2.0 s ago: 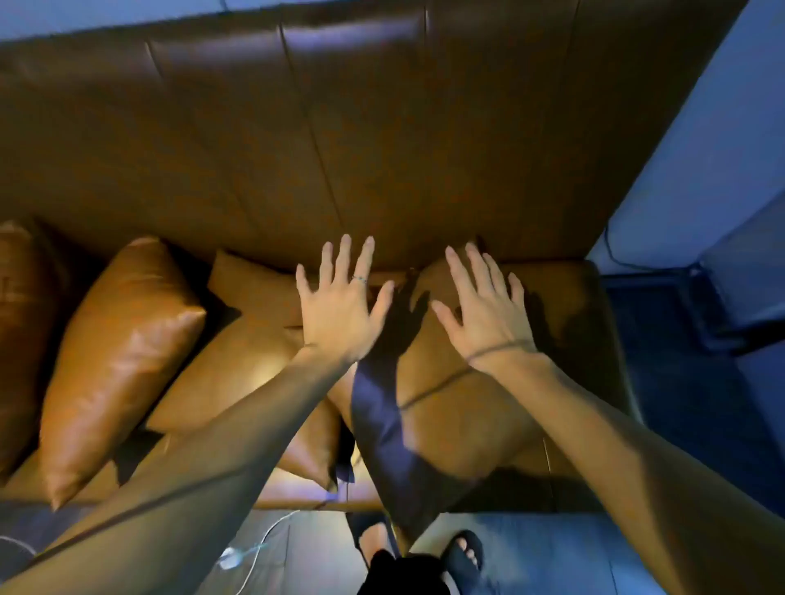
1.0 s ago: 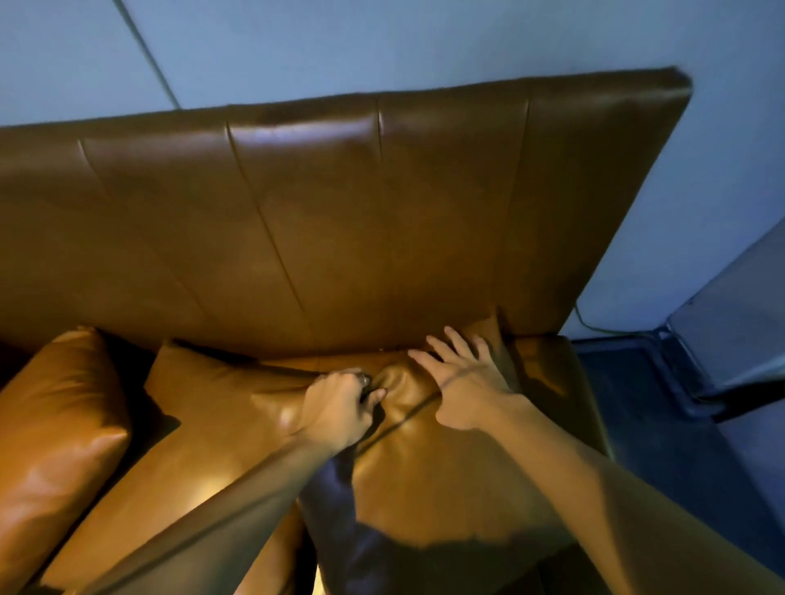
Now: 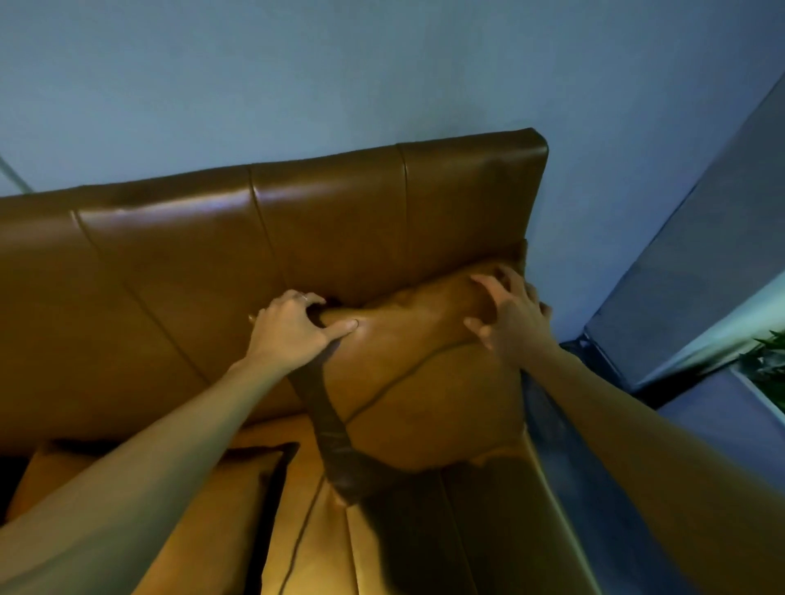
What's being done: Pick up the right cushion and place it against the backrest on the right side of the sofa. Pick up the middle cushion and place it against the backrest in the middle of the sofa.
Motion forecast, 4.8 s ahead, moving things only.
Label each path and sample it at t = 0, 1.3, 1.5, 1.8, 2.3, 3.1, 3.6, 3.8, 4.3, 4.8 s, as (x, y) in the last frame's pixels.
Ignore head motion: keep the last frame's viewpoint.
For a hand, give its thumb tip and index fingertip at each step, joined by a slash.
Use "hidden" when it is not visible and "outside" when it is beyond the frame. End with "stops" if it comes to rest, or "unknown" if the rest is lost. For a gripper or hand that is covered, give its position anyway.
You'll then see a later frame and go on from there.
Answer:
brown leather cushion: (417, 380) (414, 369) (430, 360) (442, 359) stops
brown leather cushion: (172, 534) (172, 534) (172, 534) (172, 534) outside (116, 571) (89, 439) (96, 434) (97, 430) (109, 428)
left hand: (356, 320)/(327, 302) (268, 306)/(275, 313) (203, 352)/(217, 360) (86, 452)/(88, 457) (57, 492)/(9, 500) outside outside outside outside outside
right hand: (463, 320)/(472, 273) (467, 319)/(492, 275) (369, 367)/(373, 330) (233, 462)/(238, 441) (208, 492)/(260, 473) (167, 469)/(216, 442) (125, 388)/(174, 345) (127, 392)/(165, 346) (125, 391)/(164, 347) (131, 418)/(193, 409)

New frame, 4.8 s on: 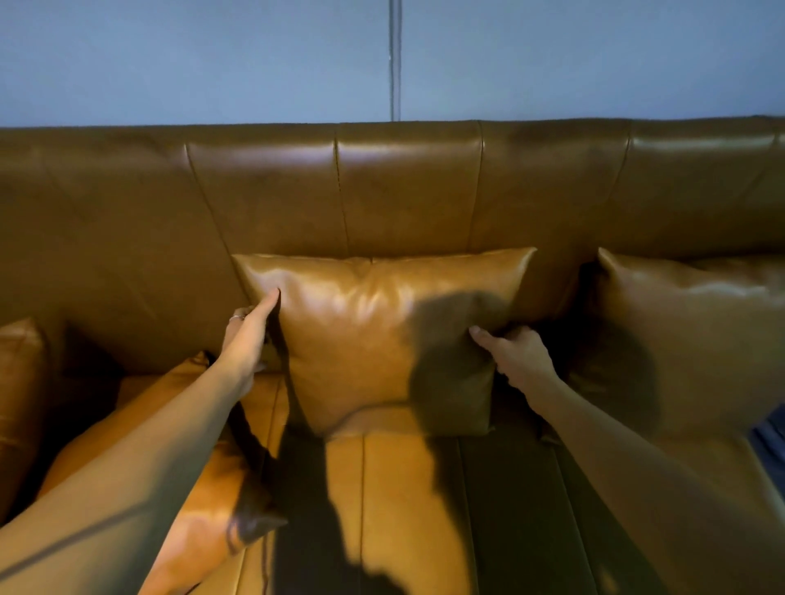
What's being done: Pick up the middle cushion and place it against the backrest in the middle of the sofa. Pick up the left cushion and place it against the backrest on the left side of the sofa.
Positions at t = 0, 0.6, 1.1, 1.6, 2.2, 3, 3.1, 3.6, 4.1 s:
orange-tan leather cushion: (153, 478) (153, 478) (156, 502) (159, 475) (114, 345) (109, 354) (109, 355) (121, 355) (121, 355)
orange-tan leather cushion: (20, 393) (20, 393) (20, 393) (20, 393) (20, 393) (20, 393) (20, 393) (20, 393) outside
left hand: (270, 282)/(261, 299) (74, 421)/(65, 438) unknown
right hand: (471, 328)/(493, 336) (262, 418)/(282, 422) (155, 411)/(222, 396) (186, 411)/(224, 393) (150, 350)/(216, 314) (146, 357)/(204, 323) (145, 357)/(200, 323) (44, 407)/(65, 429) outside

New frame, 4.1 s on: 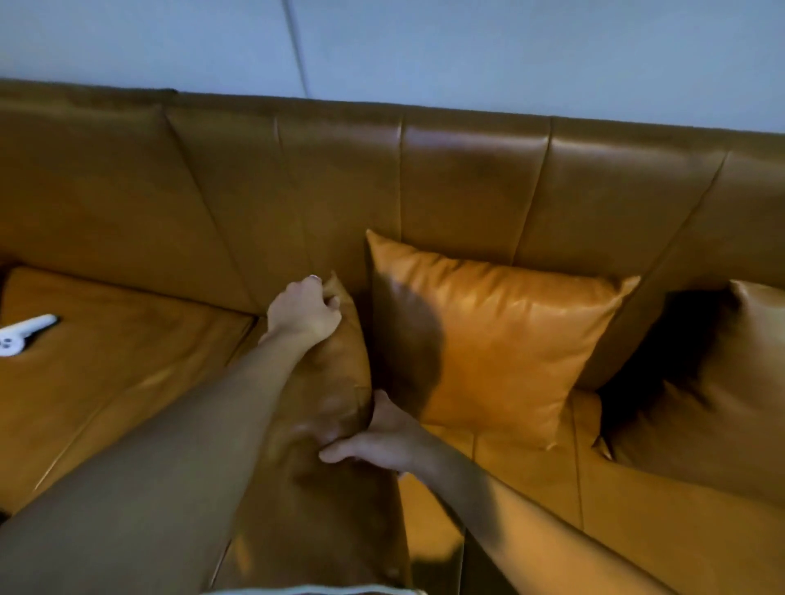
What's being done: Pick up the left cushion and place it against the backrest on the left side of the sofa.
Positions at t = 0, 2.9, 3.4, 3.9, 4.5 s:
orange-tan leather cushion: (319, 448) (221, 278) (213, 278) (203, 273) (202, 271)
left hand: (330, 293)/(317, 292) (161, 203)/(155, 212) (166, 201)/(170, 210) (159, 202)/(134, 181) (344, 236)/(346, 213)
right hand: (313, 451)/(355, 396) (296, 240)/(332, 255) (293, 238)/(320, 252) (282, 238)/(319, 247) (392, 268)/(419, 245)

